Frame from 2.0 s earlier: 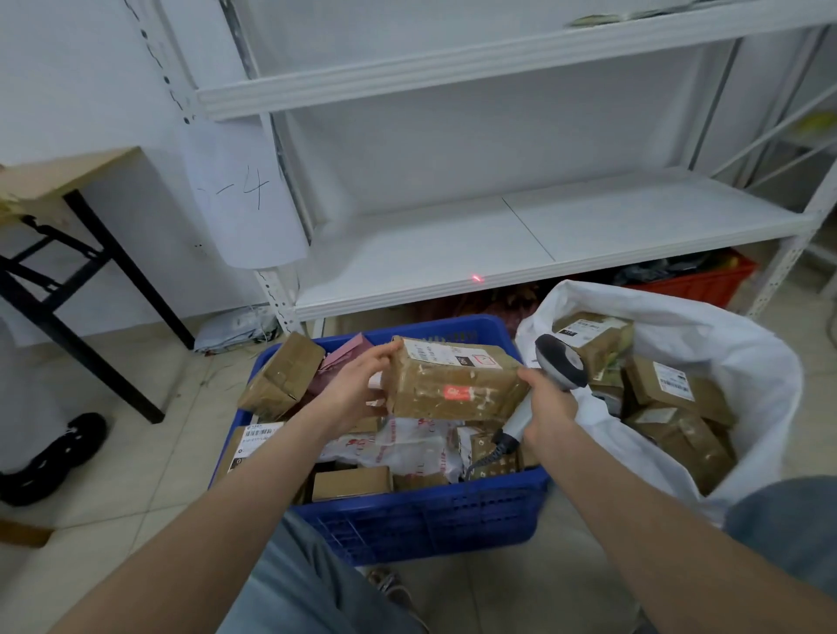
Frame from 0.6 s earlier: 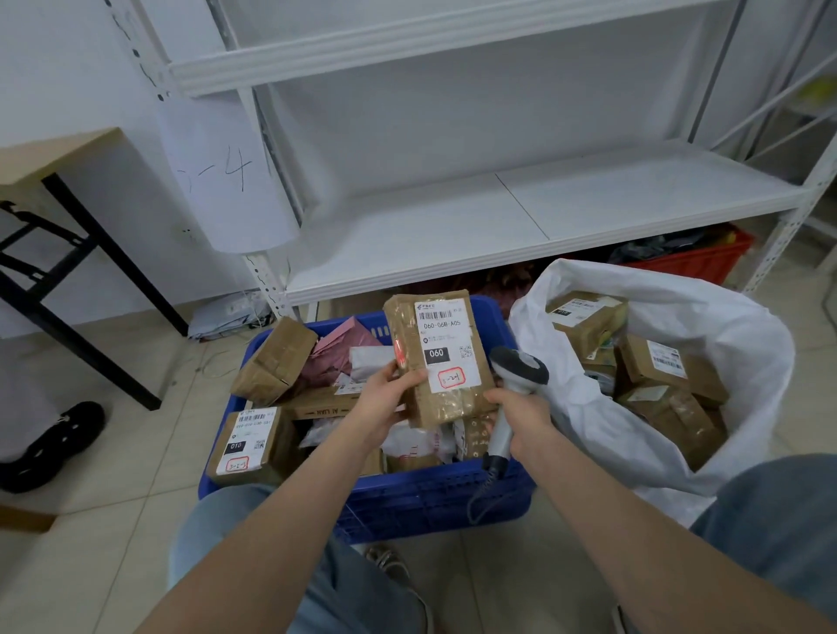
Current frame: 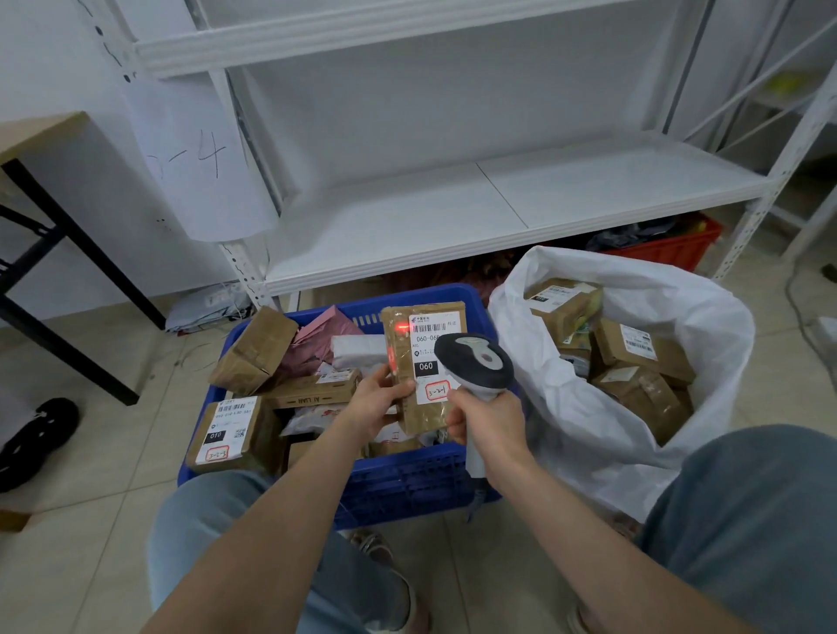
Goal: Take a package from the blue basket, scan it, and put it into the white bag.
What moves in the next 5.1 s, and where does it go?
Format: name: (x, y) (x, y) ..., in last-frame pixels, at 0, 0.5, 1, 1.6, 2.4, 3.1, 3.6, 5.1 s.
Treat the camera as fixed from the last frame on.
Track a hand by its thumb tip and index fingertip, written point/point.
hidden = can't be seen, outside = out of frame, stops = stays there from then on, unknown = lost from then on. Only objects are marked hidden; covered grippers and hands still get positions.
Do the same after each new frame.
handheld barcode scanner: (476, 386) (480, 390) (488, 387) (488, 387) (577, 315) (613, 296) (540, 305) (281, 397)
taped cardboard box labelled 060: (429, 365) (429, 367) (436, 367) (434, 367) (505, 298) (570, 297) (545, 293) (545, 293)
large white woven bag: (620, 373) (620, 373) (620, 373) (620, 373) (620, 373) (616, 351) (612, 331) (609, 356)
left hand: (415, 386)/(413, 369) (421, 387)/(417, 367) (426, 386)/(421, 365) (426, 386)/(418, 364) (492, 302)/(486, 296) (523, 298)/(488, 292) (490, 289)/(492, 292) (214, 415)/(209, 428)
right hand: (453, 397)/(449, 406) (458, 403)/(454, 409) (465, 401)/(461, 406) (465, 399)/(461, 405) (546, 314)/(553, 317) (592, 295)/(604, 300) (529, 312)/(536, 312) (261, 412)/(271, 408)

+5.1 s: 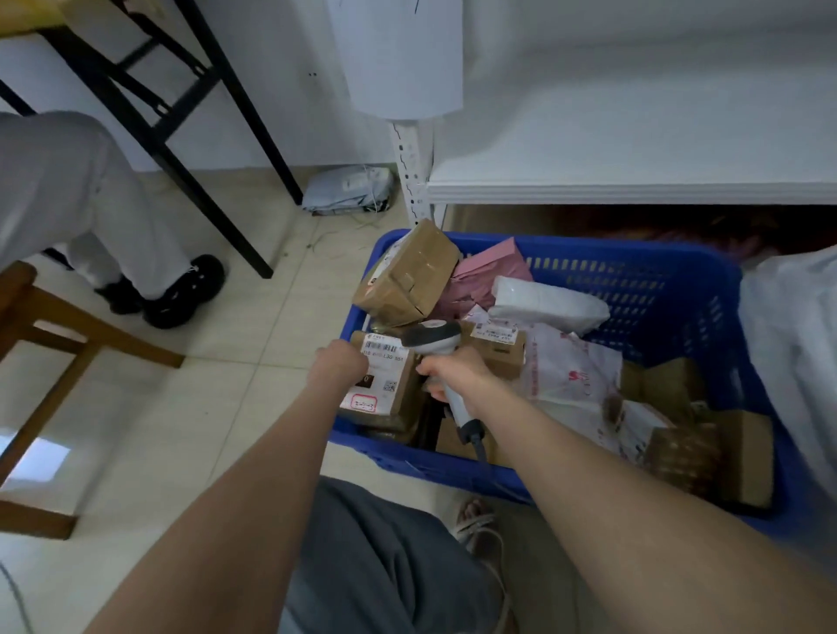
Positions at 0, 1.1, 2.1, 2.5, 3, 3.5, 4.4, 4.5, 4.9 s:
handheld barcode scanner: (441, 359) outside outside outside outside outside outside outside outside
cardboard box labelled 010: (383, 379) (714, 395) (717, 462) (735, 466) outside outside outside stops
large white woven bag: (798, 359) (798, 359) (798, 359) (798, 359) (798, 359) outside outside outside outside
left hand: (358, 352)/(349, 362) (664, 348)/(630, 328) (674, 453)/(629, 371) (676, 447)/(629, 367) outside outside outside outside outside
right hand: (416, 374)/(424, 366) (771, 391)/(787, 373) outside outside outside outside outside outside outside

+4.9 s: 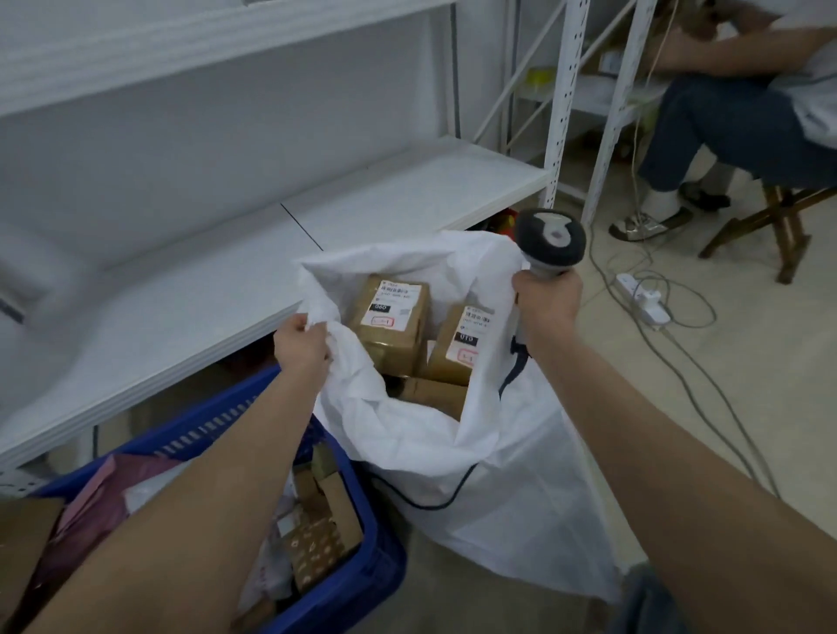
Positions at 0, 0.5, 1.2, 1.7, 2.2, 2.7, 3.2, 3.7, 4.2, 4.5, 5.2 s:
handheld barcode scanner: (547, 261) (567, 213) (476, 348) (486, 361) (506, 350) (462, 389) (258, 501) (188, 523) (188, 528) (195, 558) (246, 592)
taped cardboard box labelled 060: (390, 320) (390, 320) (391, 364) (376, 371) stops
cardboard box labelled 010: (463, 342) (463, 342) (463, 342) (427, 387) (490, 396) stops
flat printed cardboard box with small label: (121, 577) (121, 577) (121, 577) (121, 577) (121, 577) (121, 577) (121, 577) (150, 565) (153, 529) (172, 508) (202, 487)
large white woven bag: (445, 399) (453, 376) (421, 421) (417, 420) (440, 414) stops
left hand: (318, 327)/(325, 327) (321, 274)/(327, 259) (360, 392)/(362, 360) (374, 416)/(375, 409) (440, 419)/(446, 398) (389, 425)/(381, 396) (191, 588)/(184, 538) (64, 605)/outside (68, 607)/(72, 608) (74, 617)/(82, 602) (110, 613)/(116, 586)
right hand: (517, 282)/(526, 271) (542, 232)/(556, 216) (471, 365)/(482, 356) (478, 379)/(484, 380) (494, 358)/(495, 366) (439, 398)/(446, 405) (220, 518)/(241, 522) (167, 534)/(170, 547) (160, 542)/(169, 548) (170, 585)/(174, 593) (204, 618)/outside

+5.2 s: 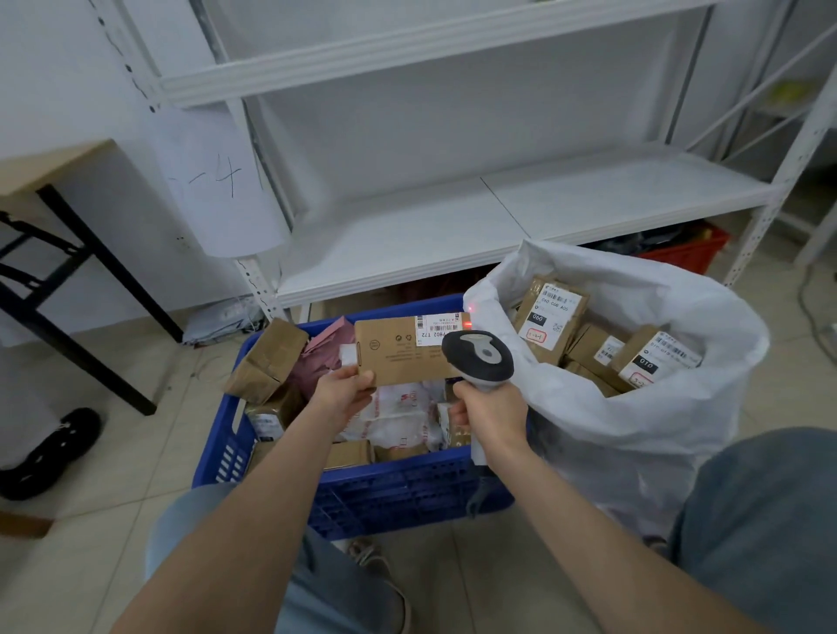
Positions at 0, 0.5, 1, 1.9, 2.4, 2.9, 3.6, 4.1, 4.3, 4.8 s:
handheld barcode scanner: (480, 379) (495, 374) (545, 335) (658, 299) (521, 319) (397, 380) (392, 381) (471, 350) (480, 353) (480, 347)
flat printed cardboard box with small label: (409, 348) (428, 340) (465, 319) (609, 310) (604, 316) stops
small oblong cardboard box: (345, 455) (345, 455) (345, 455) hidden hidden (336, 454) (341, 417) (402, 343) (415, 354) (410, 344)
left hand: (373, 379)/(370, 371) (389, 370)/(385, 362) (434, 335)/(430, 333) (581, 317)/(582, 314) (451, 349)/(447, 344) (339, 443)/(336, 412) (321, 404)/(313, 410) (360, 316)/(370, 332) (385, 333)/(378, 332) (379, 340)/(385, 317)
right hand: (452, 384)/(450, 403) (471, 383)/(466, 396) (518, 333)/(528, 337) (638, 290)/(647, 301) (498, 317)/(502, 325) (375, 384)/(382, 391) (368, 387)/(372, 388) (445, 318)/(448, 340) (450, 320)/(458, 345) (445, 351)/(454, 348)

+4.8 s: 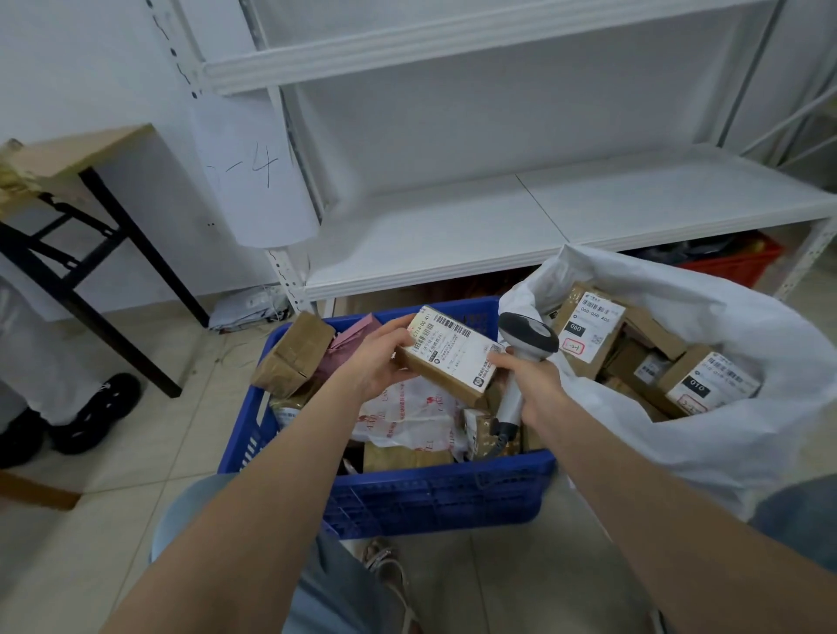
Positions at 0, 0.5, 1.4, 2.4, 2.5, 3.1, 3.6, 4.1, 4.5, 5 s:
handheld barcode scanner: (522, 359) (523, 367) (505, 399) (703, 300) (701, 306) (655, 302) (477, 348) (385, 351) (371, 348) (391, 333)
small oblong cardboard box: (449, 353) (447, 346) (460, 361) (628, 296) (639, 295) stops
dented cardboard box with red-marked sticker: (293, 354) (293, 354) (293, 354) (293, 354) (293, 354) (293, 354) (293, 354) (300, 352) (320, 355) (352, 356)
large white woven bag: (670, 379) (670, 379) (670, 379) (670, 379) (670, 379) (672, 379) (655, 391) stops
left hand: (415, 346)/(422, 321) (441, 359)/(433, 355) (455, 377)/(445, 366) (619, 275)/(615, 284) (635, 267)/(630, 279) (568, 308)/(556, 301) (396, 374)/(381, 364) (268, 339)/(245, 358) (320, 355)/(283, 357) (343, 364)/(332, 361)
right hand: (485, 361)/(493, 358) (496, 366)/(497, 373) (479, 407)/(480, 416) (674, 289)/(680, 301) (674, 295)/(683, 304) (627, 292)/(632, 302) (453, 339)/(456, 352) (365, 350)/(369, 358) (351, 343)/(361, 347) (371, 326)/(381, 333)

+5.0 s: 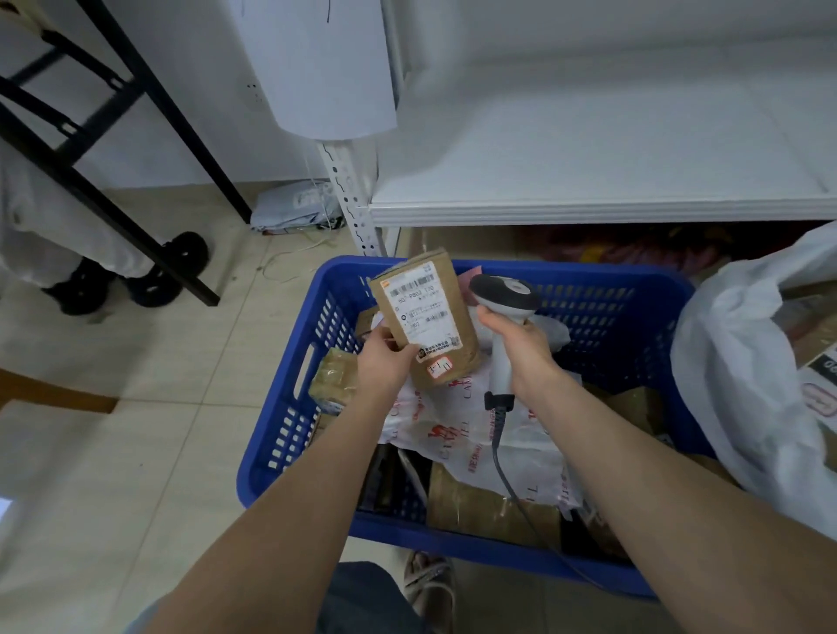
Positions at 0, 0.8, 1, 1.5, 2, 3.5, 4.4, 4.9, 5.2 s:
handheld barcode scanner: (504, 320) outside outside outside outside outside (581, 435) (651, 410) (750, 380)
dented cardboard box with red-marked sticker: (425, 318) (622, 441) (639, 463) (660, 479) (658, 473) outside outside stops
white plastic mailer with red print: (471, 425) (471, 425) (471, 425) (471, 425) (471, 425) (471, 425) (471, 414) (528, 377) (589, 267)
large white woven bag: (765, 373) (765, 373) (765, 373) (765, 373) (765, 373) outside outside stops
left hand: (418, 345)/(401, 333) (632, 483)/(566, 425) (681, 540)/(607, 464) (708, 568)/(627, 483) (695, 548)/(622, 473) (782, 352)/(795, 335) (429, 408)/(381, 422) (520, 341)/(500, 347) (665, 292)/(647, 308)
right hand: (474, 306)/(484, 315) (798, 510)/(778, 516) outside outside outside outside (552, 425)/(550, 432) (582, 423)/(600, 393) (640, 399)/(709, 352)

